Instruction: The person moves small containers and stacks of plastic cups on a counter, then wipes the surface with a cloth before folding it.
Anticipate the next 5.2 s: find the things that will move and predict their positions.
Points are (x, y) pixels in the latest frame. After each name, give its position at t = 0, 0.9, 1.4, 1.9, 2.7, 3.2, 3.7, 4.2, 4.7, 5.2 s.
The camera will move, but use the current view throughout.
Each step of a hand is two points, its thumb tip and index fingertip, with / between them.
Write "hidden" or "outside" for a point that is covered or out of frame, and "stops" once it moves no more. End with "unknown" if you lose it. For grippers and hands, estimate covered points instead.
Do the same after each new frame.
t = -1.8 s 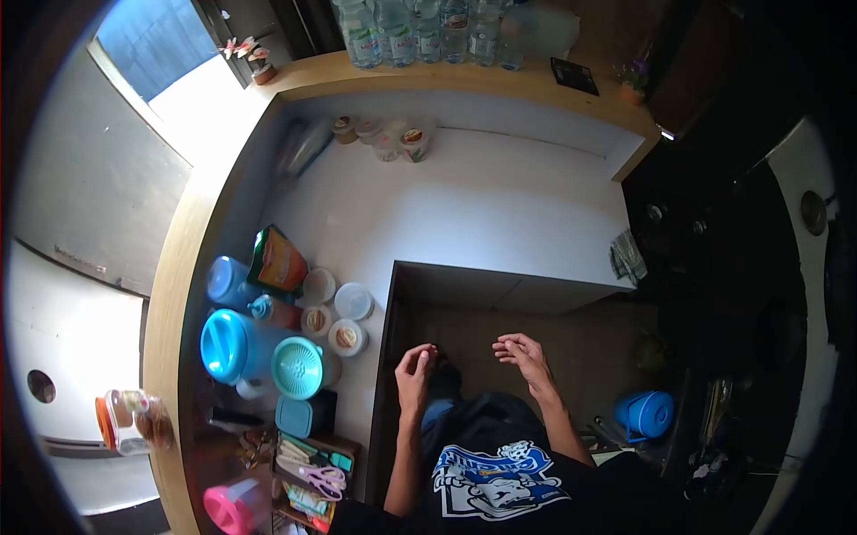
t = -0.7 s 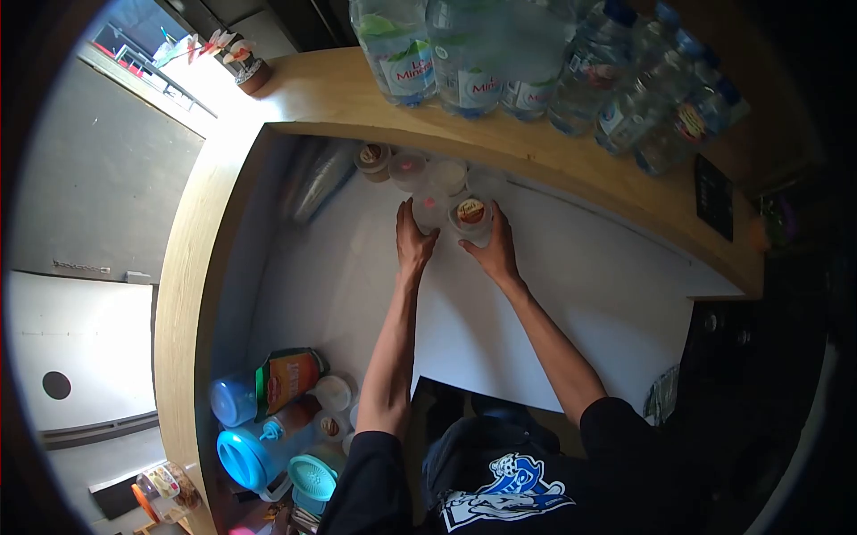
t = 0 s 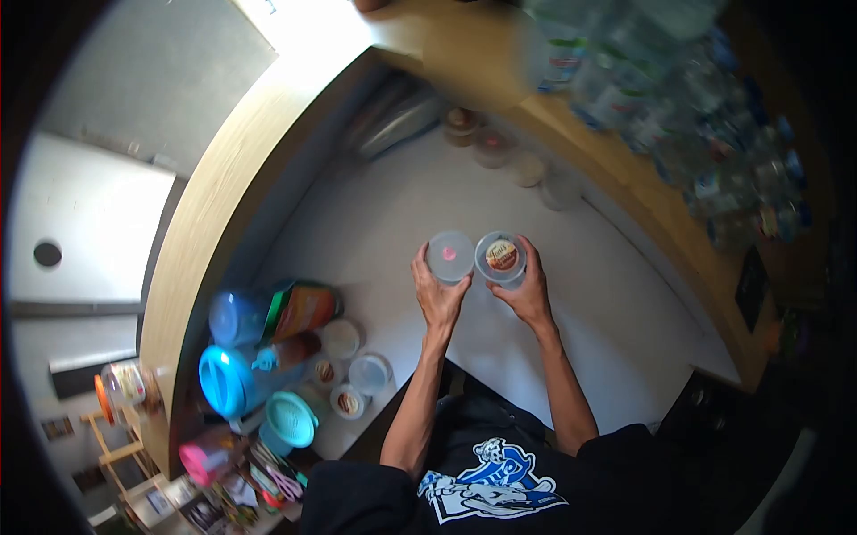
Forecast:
clear container with pink spot: (450, 255) (313, 384) stops
clear container with labelled lid: (501, 258) (331, 348) stops
container of white powder: (529, 170) (529, 170) (529, 170) (529, 170) (529, 170) (527, 174) (535, 190) (534, 190) (526, 216) (437, 322)
plain clear container: (560, 191) (560, 191) (560, 191) (560, 191) (560, 191) (566, 198) (572, 215) (562, 228) (562, 240) (499, 308)
left hand: (472, 274)/(425, 243) (339, 378)/(297, 387) (338, 382)/(308, 389) (352, 412)/(339, 403) (519, 217)/(501, 205) (540, 175)/(512, 160) (552, 214)/(516, 176) (540, 213)/(517, 168) (541, 235)/(512, 198) (466, 338)/(409, 308)
right hand: (491, 285)/(519, 236) (334, 372)/(323, 327) (330, 373)/(319, 326) (383, 366)/(398, 315) (547, 228)/(585, 207) (551, 203)/(583, 187) (559, 227)/(591, 200) (550, 245)/(581, 210) (549, 255)/(583, 224) (490, 338)/(517, 285)

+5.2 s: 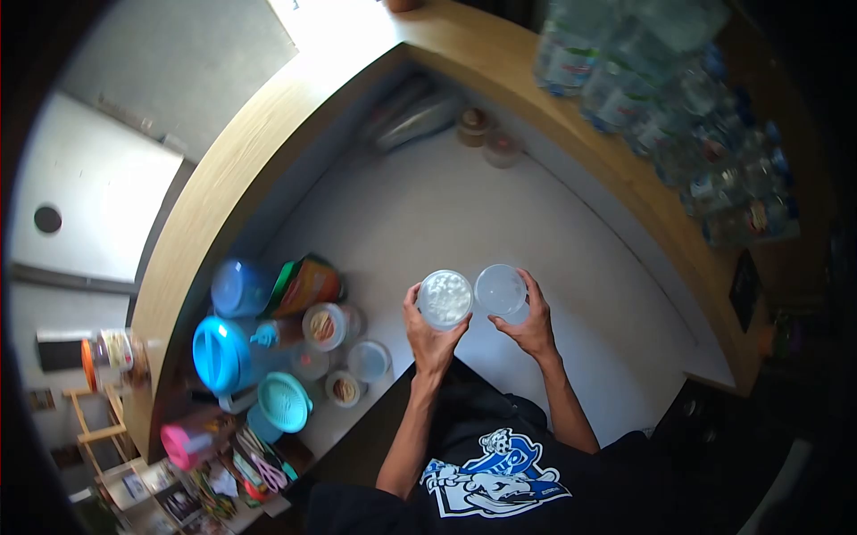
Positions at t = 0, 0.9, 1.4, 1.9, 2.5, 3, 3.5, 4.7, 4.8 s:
container of white powder: (445, 298) (338, 398) (335, 395) (335, 395) (335, 395) (335, 395) (335, 395) hidden hidden
plain clear container: (501, 290) (360, 369) (359, 367) (359, 367) (359, 367) (359, 367) (359, 367) hidden hidden
labelled container of brown powder: (473, 127) (473, 127) (473, 127) (473, 127) (473, 127) (470, 126) (458, 175) (321, 411) (323, 409)
clear container with pink spot: (502, 148) (502, 148) (502, 148) (502, 148) (502, 148) (502, 155) (500, 193) (349, 376) (352, 376)
left hand: (471, 315)/(418, 284) (361, 404)/(317, 400) (363, 431)/(345, 423) (421, 365)/(430, 363) (465, 158)/(452, 156) (488, 131)/(461, 103) (478, 181)/(443, 162) (342, 419)/(289, 415) (345, 418)/(293, 414)
right hand: (492, 318)/(519, 269) (362, 394)/(361, 348) (384, 390)/(399, 346) (458, 328)/(475, 306) (491, 186)/(522, 162) (489, 163)/(517, 145) (489, 211)/(516, 183) (353, 404)/(357, 358) (353, 403)/(359, 358)

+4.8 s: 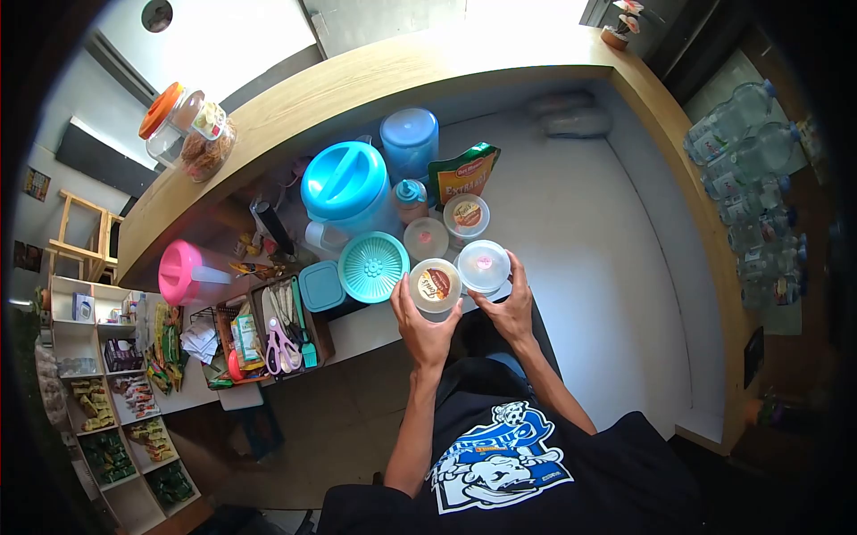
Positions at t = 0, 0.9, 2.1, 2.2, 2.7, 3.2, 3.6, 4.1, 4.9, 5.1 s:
stack of clear plastic cups: (577, 124) (577, 124) (577, 124) (582, 123) (569, 138) (582, 160) (600, 170) (522, 150) (289, 330) (280, 339)
left hand: (459, 302)/(404, 274) (460, 307)/(402, 271) (568, 114)/(562, 123) (563, 115)/(558, 118) (556, 131)/(551, 131) (591, 171)/(571, 163) (611, 194)/(588, 178) (535, 224)/(492, 193) (300, 399)/(282, 378) (297, 399)/(284, 382)
right hand: (469, 293)/(505, 251) (461, 294)/(507, 248) (593, 162)/(585, 165) (587, 152)/(583, 155) (571, 131)/(576, 141) (593, 166)/(592, 165) (614, 191)/(611, 185) (535, 217)/(547, 172) (302, 401)/(298, 345) (296, 398)/(291, 346)

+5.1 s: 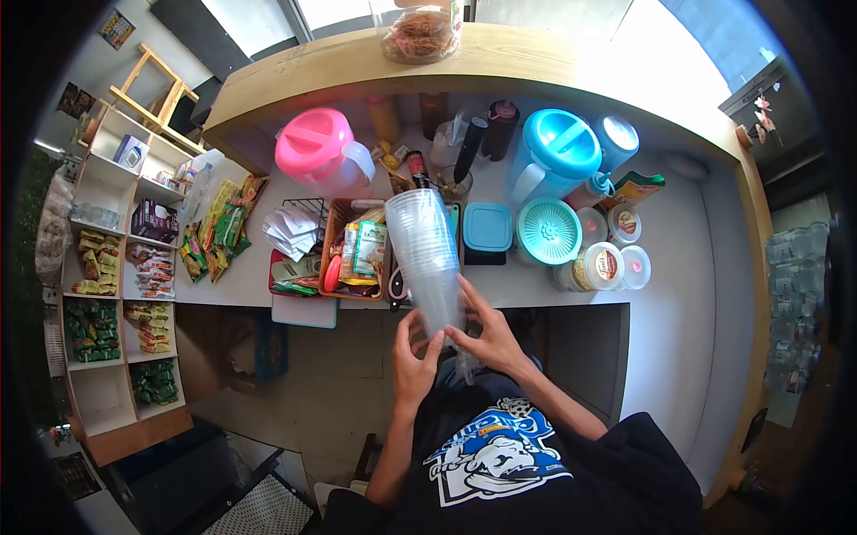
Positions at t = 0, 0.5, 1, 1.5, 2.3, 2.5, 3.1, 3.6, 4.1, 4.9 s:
stack of clear plastic cups: (427, 262) (419, 235) (434, 236) stops
plastic cups in printed sleeve: (683, 165) (683, 165) (683, 165) (683, 165) (683, 165) (683, 168) (690, 185) (714, 220) (723, 176) (362, 254)
left hand: (441, 333)/(420, 310) (435, 294)/(413, 276) (441, 309)/(422, 283) (625, 286)/(625, 264) (690, 173)/(686, 163) (682, 165)/(679, 155) (691, 188)/(686, 182) (714, 241)/(700, 225) (720, 248)/(703, 208) (389, 325)/(363, 292)
right hand: (447, 332)/(462, 273) (440, 294)/(450, 252) (460, 298)/(470, 264) (606, 284)/(601, 263) (696, 198)/(689, 201) (689, 187)/(683, 191) (691, 189)/(690, 194) (720, 237)/(714, 237) (728, 235)/(731, 210) (390, 320)/(404, 271)

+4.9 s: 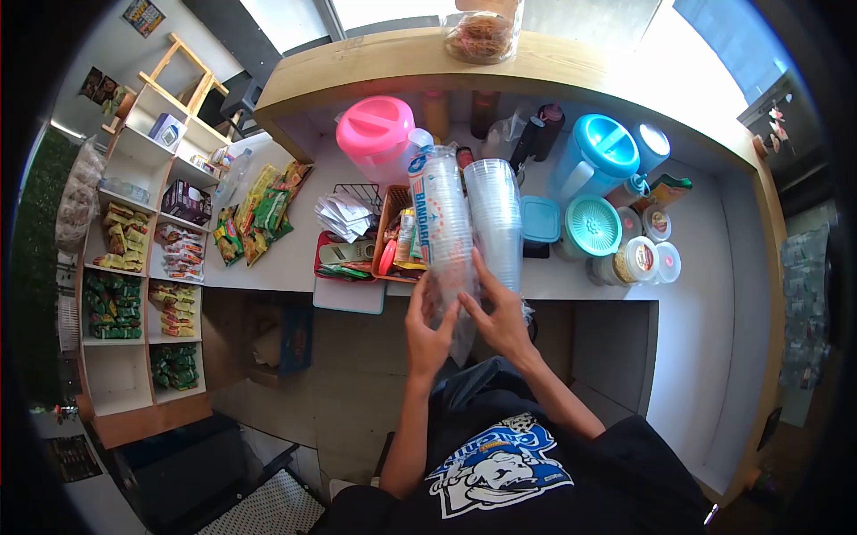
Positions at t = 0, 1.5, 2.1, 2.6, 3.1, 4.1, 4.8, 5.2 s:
plastic cups in printed sleeve: (443, 227) (581, 338) hidden hidden hidden hidden hidden hidden
green checked cloth: hidden (639, 497) (639, 497) (643, 482) (651, 475) (650, 489) (653, 484) (677, 475)
left hand: (457, 302)/(429, 271) (623, 410)/(630, 405) (657, 468)/(650, 463) (657, 470)/(652, 459) (662, 469)/(655, 463) (579, 379)/(574, 376) (527, 392)/(524, 390) (520, 395)/(518, 393)
right hand: (460, 296)/(475, 249) (652, 425)/(653, 417) (646, 485)/(654, 499) (643, 487)/(645, 483) (650, 488)/(648, 487) (657, 474)/(666, 483) (658, 472)/(669, 476) (685, 462)/(692, 467)

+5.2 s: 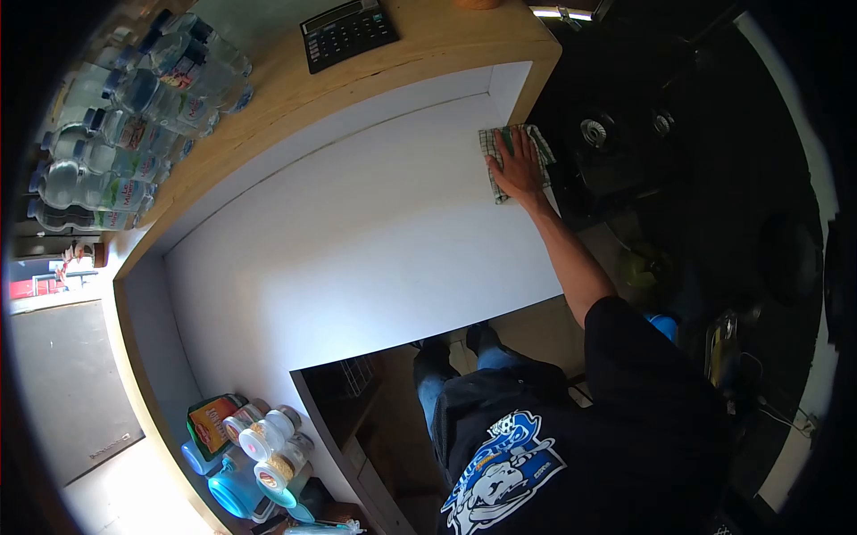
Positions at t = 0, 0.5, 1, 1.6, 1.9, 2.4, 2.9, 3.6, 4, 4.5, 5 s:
green checked cloth: (516, 160) (482, 275) (472, 237) (461, 285) (437, 301) (433, 325) (437, 325) (537, 218) (452, 183) (461, 131) (356, 242)
left hand: (442, 447)/(443, 444) (346, 367)/(343, 357) (298, 348)/(279, 336) unknown
right hand: (488, 159)/(496, 132) (460, 297)/(453, 262) (439, 240)/(450, 207) (439, 292)/(435, 262) (416, 309)/(414, 280) (417, 332)/(414, 305) (417, 340)/(416, 311) (512, 212)/(527, 184) (430, 195)/(431, 160) (433, 130)/(447, 105) (347, 266)/(326, 241)

